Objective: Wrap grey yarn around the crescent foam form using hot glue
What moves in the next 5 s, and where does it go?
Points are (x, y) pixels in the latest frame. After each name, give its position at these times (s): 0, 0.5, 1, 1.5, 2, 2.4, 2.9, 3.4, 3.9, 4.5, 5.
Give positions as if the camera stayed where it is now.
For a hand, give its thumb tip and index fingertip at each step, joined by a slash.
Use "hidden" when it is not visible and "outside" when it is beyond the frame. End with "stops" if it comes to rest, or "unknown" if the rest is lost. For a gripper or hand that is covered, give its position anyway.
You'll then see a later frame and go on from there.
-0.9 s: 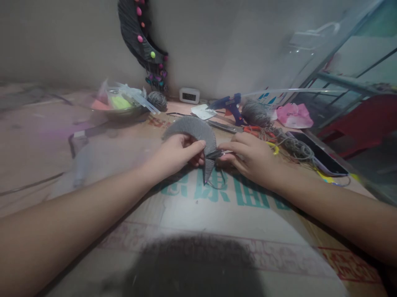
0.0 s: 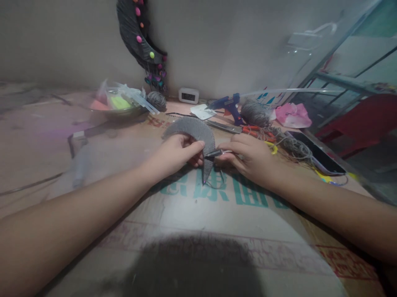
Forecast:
grey yarn-wrapped crescent form: (203, 132) (202, 132) (204, 132) (207, 133) (210, 137) (217, 139) (218, 139) (218, 141) (214, 137) stops
small metal thread snips: (221, 152) (220, 153) (223, 150) (224, 151) (226, 145) (237, 143) (234, 143) (234, 144) (227, 146) stops
left hand: (207, 144)/(202, 156) (207, 144)/(201, 157) (205, 139)/(203, 156) (205, 135)/(205, 157) (211, 148)/(202, 163) (218, 160)/(208, 167) (214, 152)/(209, 159) (215, 158)/(207, 160) stops
right hand: (221, 155)/(217, 150) (219, 159)/(216, 150) (222, 154)/(218, 147) (222, 153)/(218, 147) (228, 147)/(224, 143) (222, 145)/(229, 153) (222, 145)/(229, 153) (221, 145)/(229, 153) (227, 150)/(223, 145) (225, 150)/(222, 146) (225, 150)/(222, 148)

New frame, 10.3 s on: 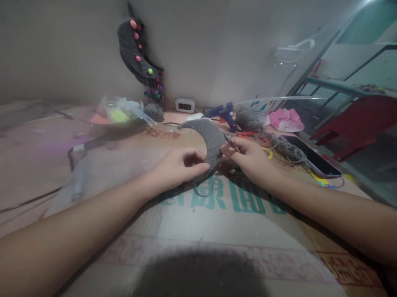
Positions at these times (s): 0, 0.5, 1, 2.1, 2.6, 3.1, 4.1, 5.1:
small metal thread snips: (231, 144) (218, 153) stops
left hand: (211, 167)/(206, 168) (205, 162)/(200, 163) (205, 161)/(200, 163) (206, 163)/(200, 164) (206, 161)/(200, 162) (207, 163)/(201, 164) (206, 164)/(200, 165) (207, 162)/(202, 162)
right hand: (221, 148)/(223, 155) (221, 157)/(217, 146) (219, 157)/(215, 151) (218, 159)/(213, 154) (219, 159)/(214, 153) (219, 158)/(214, 154) (219, 159)/(214, 155) (220, 158)/(215, 150)

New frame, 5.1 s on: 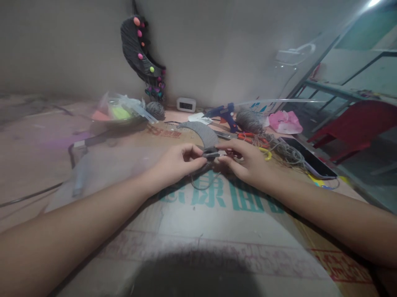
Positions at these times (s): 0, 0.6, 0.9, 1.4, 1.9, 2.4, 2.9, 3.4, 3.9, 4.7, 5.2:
small metal thread snips: (220, 153) (228, 146) (230, 144) (221, 153) (219, 155) stops
left hand: (208, 161)/(203, 161) (207, 152)/(198, 169) (210, 164)/(204, 167) (206, 161)/(201, 164) stops
right hand: (220, 157)/(216, 149) (219, 151)/(221, 155) (220, 149)/(223, 154) (224, 156)/(215, 147) (221, 157)/(213, 151) stops

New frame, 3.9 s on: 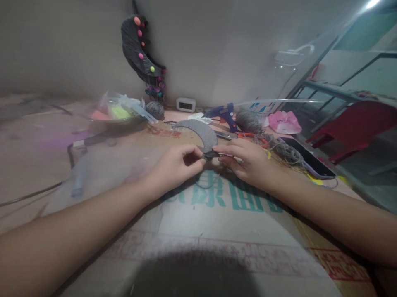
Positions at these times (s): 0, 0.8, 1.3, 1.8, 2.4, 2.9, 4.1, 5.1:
grey yarn-wrapped crescent form: (208, 135) (211, 132) (209, 135) (210, 133) (215, 130) (215, 136) (215, 132) (208, 130)
small metal thread snips: (219, 154) (220, 154) (219, 156) (221, 153) (230, 149) (229, 150) (231, 147) (221, 152)
left hand: (205, 162)/(202, 165) (205, 161)/(202, 164) (206, 163)/(203, 165) (206, 163)/(203, 166) (211, 162)/(208, 164) (201, 146)/(198, 159) (212, 159)/(207, 165) (206, 159)/(203, 165)
right hand: (222, 157)/(214, 150) (223, 157)/(215, 150) (221, 158)/(213, 152) (222, 157)/(214, 151) (218, 152)/(223, 160) (217, 152)/(220, 160) (220, 150)/(225, 158) (221, 155)/(218, 152)

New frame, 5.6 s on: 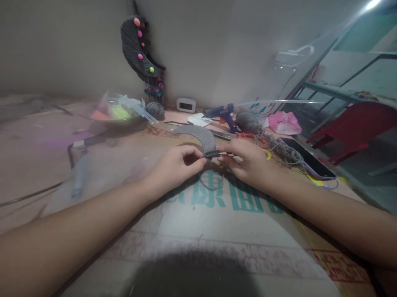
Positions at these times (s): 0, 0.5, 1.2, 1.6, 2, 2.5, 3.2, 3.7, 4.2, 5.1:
grey yarn-wrapped crescent form: (207, 136) (208, 137) (214, 135) (216, 131) (215, 134) (212, 134) (209, 136) (205, 139) (199, 136) (200, 137)
small metal thread snips: (220, 154) (221, 155) (226, 147) (229, 148) (229, 148) (227, 152) (233, 147) (229, 148) (225, 151) (227, 150)
right hand: (221, 157)/(218, 154) (221, 157)/(219, 156) (218, 151)/(221, 157) (217, 152)/(223, 157) (217, 152)/(222, 158) (215, 155)/(220, 161) (221, 151)/(226, 161) (218, 149)/(219, 159) (223, 155)/(219, 148) (224, 153)/(220, 148)

